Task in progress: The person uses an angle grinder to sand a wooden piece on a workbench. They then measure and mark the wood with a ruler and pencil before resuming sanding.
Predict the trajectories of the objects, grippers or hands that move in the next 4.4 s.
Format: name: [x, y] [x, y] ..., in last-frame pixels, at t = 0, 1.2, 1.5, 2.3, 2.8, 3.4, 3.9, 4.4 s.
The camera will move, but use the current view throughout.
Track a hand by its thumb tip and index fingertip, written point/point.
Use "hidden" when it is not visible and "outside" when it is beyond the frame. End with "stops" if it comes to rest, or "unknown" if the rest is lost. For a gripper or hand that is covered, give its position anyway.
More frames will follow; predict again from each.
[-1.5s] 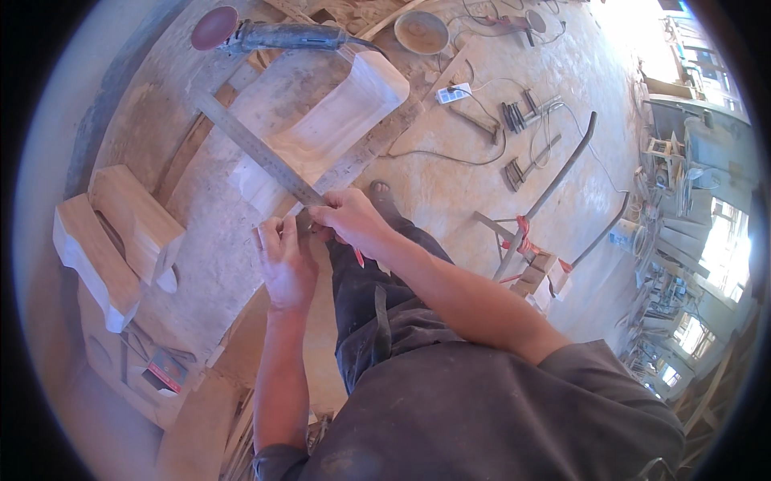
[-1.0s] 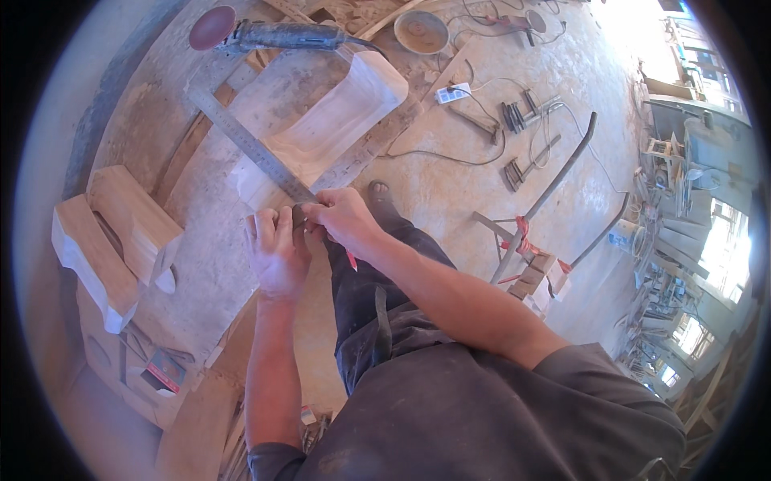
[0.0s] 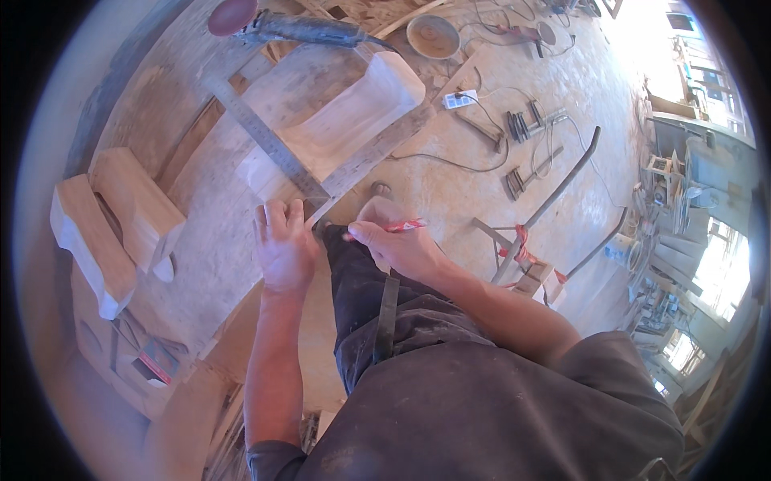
metal try square ruler: [273, 146] [272, 135] [273, 139] [241, 205] [210, 221] [199, 167] [197, 195] [162, 281]
red pencil: [388, 230] [313, 167] [369, 237] hidden hidden [390, 62] [402, 71] [388, 69]
carved wooden leg piece: [334, 131] [334, 131] [334, 131] [343, 131] [322, 147] [302, 127] [320, 138] [313, 142]
left hand: [307, 223]/[299, 202] [309, 225]/[302, 205] [310, 223]/[301, 204] [268, 235]/[241, 204] [242, 223]/[199, 198] [233, 190]/[211, 173] [230, 256]/[209, 233] [182, 352]/[179, 336]
right hand: [353, 226]/[360, 236] [303, 174]/[296, 152] [374, 240]/[370, 226] [392, 87]/[413, 70] [371, 70]/[402, 79] [363, 69]/[390, 63] [369, 80]/[392, 73] [360, 92]/[369, 58]

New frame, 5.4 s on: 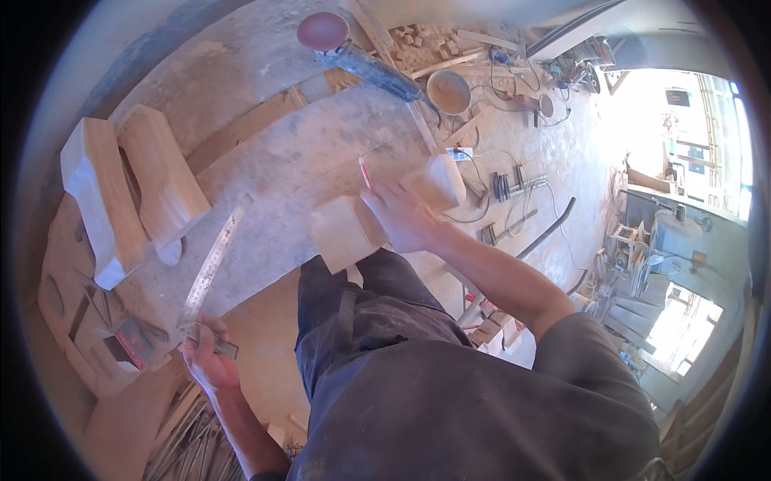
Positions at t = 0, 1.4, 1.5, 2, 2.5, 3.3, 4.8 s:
metal try square ruler: [211, 267] [235, 226] [233, 224] [230, 215] stops
red pencil: [367, 180] [310, 191] [312, 190] [319, 185] [317, 185] [327, 193] [328, 199]
carved wooden leg piece: [385, 210] [342, 172] stops
left hand: [202, 327]/[200, 315] [193, 269]/[183, 264] [200, 264]/[175, 254] [264, 217]/[257, 193] stops
right hand: [386, 224]/[362, 191] [324, 225]/[301, 178] [324, 225]/[304, 177] [326, 227]/[311, 174] [324, 229]/[311, 172] [324, 229]/[318, 182] [315, 200]/[315, 185]

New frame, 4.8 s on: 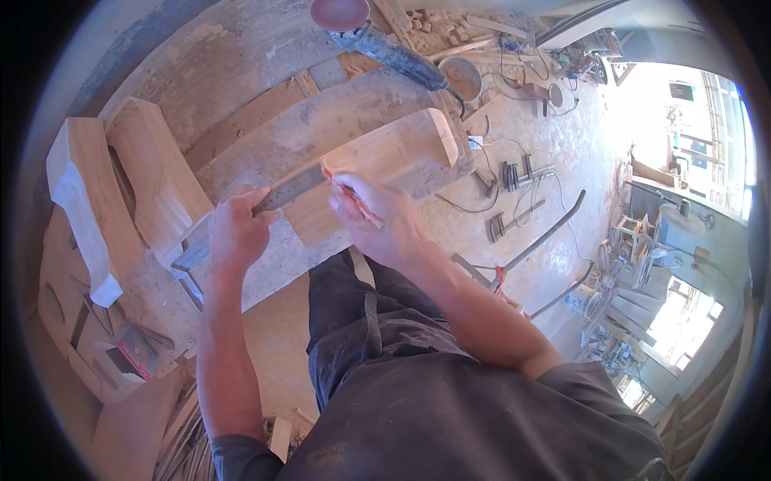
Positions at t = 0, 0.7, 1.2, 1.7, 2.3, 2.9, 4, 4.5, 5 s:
metal try square ruler: [243, 212] [244, 212] [246, 220] [281, 207] [290, 224] [280, 203] [253, 247] [273, 255] [305, 319]
red pencil: [353, 198] [356, 197] [359, 181] [350, 195] [354, 200] [354, 203] [359, 148] [349, 142] [351, 138]
left hand: [271, 216]/[267, 190] [271, 214]/[268, 191] [264, 214]/[258, 199] [277, 196]/[288, 205] [292, 221]/[292, 228] [277, 201]/[275, 206] [277, 230]/[275, 213] [289, 247]/[285, 234] [328, 279]/[315, 262]
right hand: [337, 200]/[338, 182] [338, 198]/[335, 181] [341, 182]/[338, 165] [342, 197]/[335, 181] [348, 199]/[339, 191] [356, 208]/[341, 198] [370, 169]/[341, 143] [372, 170]/[337, 149] [366, 167]/[335, 136]

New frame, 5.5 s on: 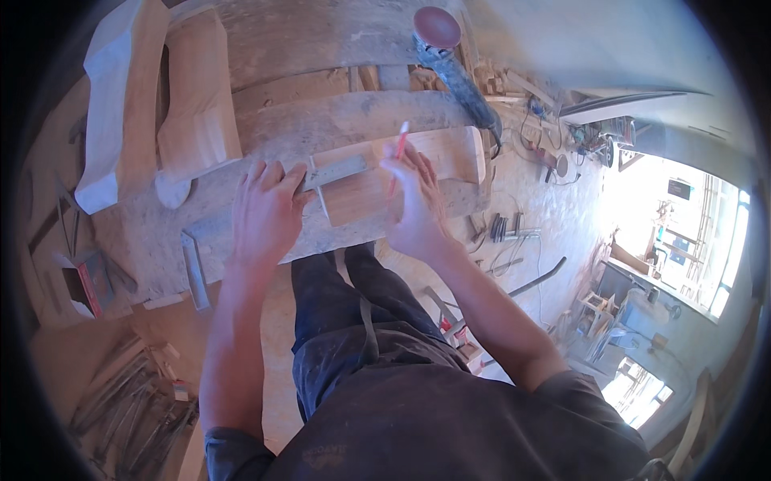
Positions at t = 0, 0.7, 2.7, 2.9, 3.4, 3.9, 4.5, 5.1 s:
metal try square ruler: [263, 198] [270, 182] [271, 178] [271, 179] [268, 181] [349, 212] [350, 199] [364, 208]
red pencil: [396, 162] [368, 177] [404, 199] [403, 193] [403, 204] [394, 287] [383, 266] [422, 260]
carved wooden leg piece: [398, 172] [410, 161] stops
left hand: [304, 196]/[299, 167] [310, 188]/[306, 161] [308, 187]/[297, 172] [305, 189]/[296, 175] [298, 190]/[293, 168] [373, 253]/[392, 233] [309, 148]/[299, 124] [312, 162]/[296, 139]
right hand: [398, 200]/[385, 158] [382, 210]/[366, 163] [394, 195]/[394, 180] [392, 190]/[393, 173] [390, 196]/[390, 188] [391, 276]/[389, 278] [372, 263]/[366, 273] [418, 244]/[403, 249]

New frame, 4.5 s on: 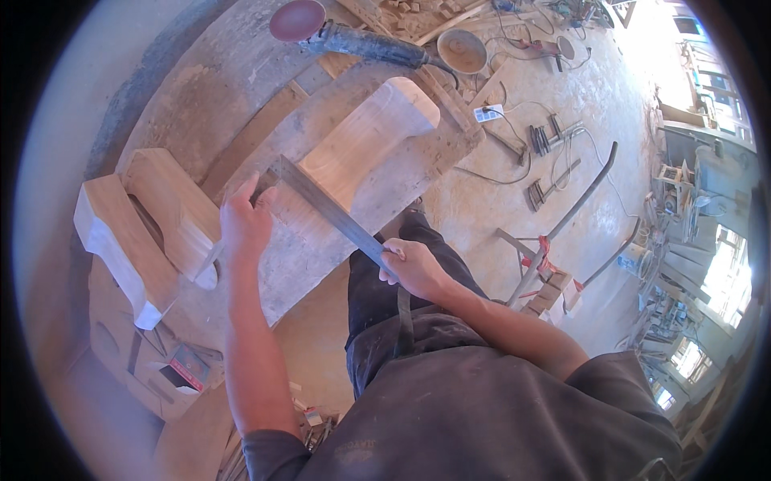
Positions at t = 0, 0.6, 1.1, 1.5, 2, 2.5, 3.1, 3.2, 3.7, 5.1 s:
metal try square ruler: [331, 210] [342, 215] [345, 213] [345, 213] [345, 214] [344, 213] [345, 219] [358, 224] [277, 320] [206, 322]
red pencil: [395, 253] [419, 235] [412, 231] [385, 213] [345, 195] [339, 195] [379, 248] [388, 260] [418, 300] [211, 292]
left hand: [273, 191]/[257, 177] [281, 202]/[261, 190] [285, 203]/[262, 190] [283, 203]/[264, 190] [284, 203]/[272, 194] [282, 203]/[265, 193] [281, 199]/[262, 190] [278, 200]/[263, 195] [273, 355]/[284, 363] [240, 296]/[242, 297]
right hand: [382, 255]/[384, 265] [405, 222]/[400, 230] [407, 204]/[402, 211] [365, 214]/[372, 206] [348, 203]/[335, 182] [337, 206]/[325, 184] [421, 270]/[422, 258] [436, 282]/[436, 266] [419, 306]/[403, 286] [436, 172]/[433, 155]

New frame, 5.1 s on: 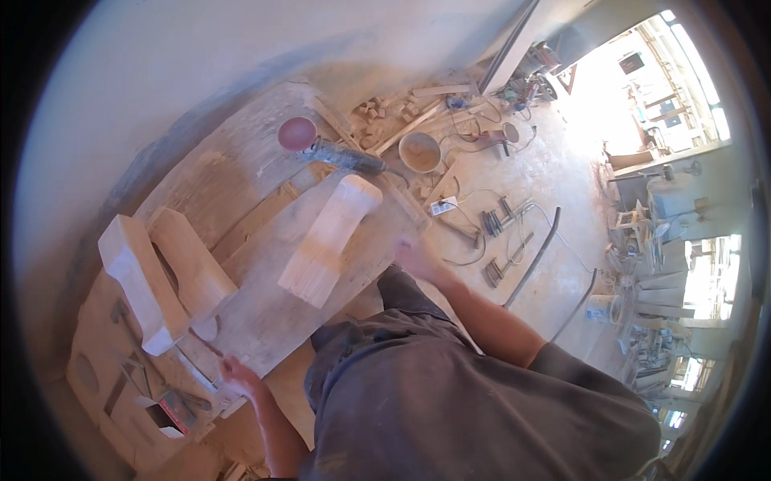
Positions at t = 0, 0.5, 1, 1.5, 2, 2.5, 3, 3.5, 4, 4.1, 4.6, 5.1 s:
carved wooden leg piece: [330, 238] [330, 238] [355, 228] stops
angle grinder with sanding disc: [334, 153] [321, 155] [412, 164] [427, 239] [416, 236] [413, 236] [389, 237] [386, 237] [385, 236] [379, 233] [376, 231] [383, 237]
left hand: [232, 354]/[232, 357] [312, 296]/[294, 267] [328, 265]/[324, 240] [454, 271]/[445, 254] [428, 242]/[424, 238] [418, 241]/[429, 239] [413, 238]/[407, 235] [410, 237]/[406, 234] [409, 236]/[406, 233] [406, 233]/[401, 230] [400, 227]/[396, 225] [407, 231]/[402, 230]
right hand: [393, 255]/[390, 243] [351, 177]/[346, 160] [439, 195]/[431, 179] [471, 287]/[437, 287] [457, 283]/[427, 279] [447, 286]/[430, 265] [419, 284]/[408, 256] [416, 282]/[407, 252] [415, 283]/[406, 254] [412, 281]/[402, 252] [410, 275]/[400, 247] [417, 279]/[405, 252]

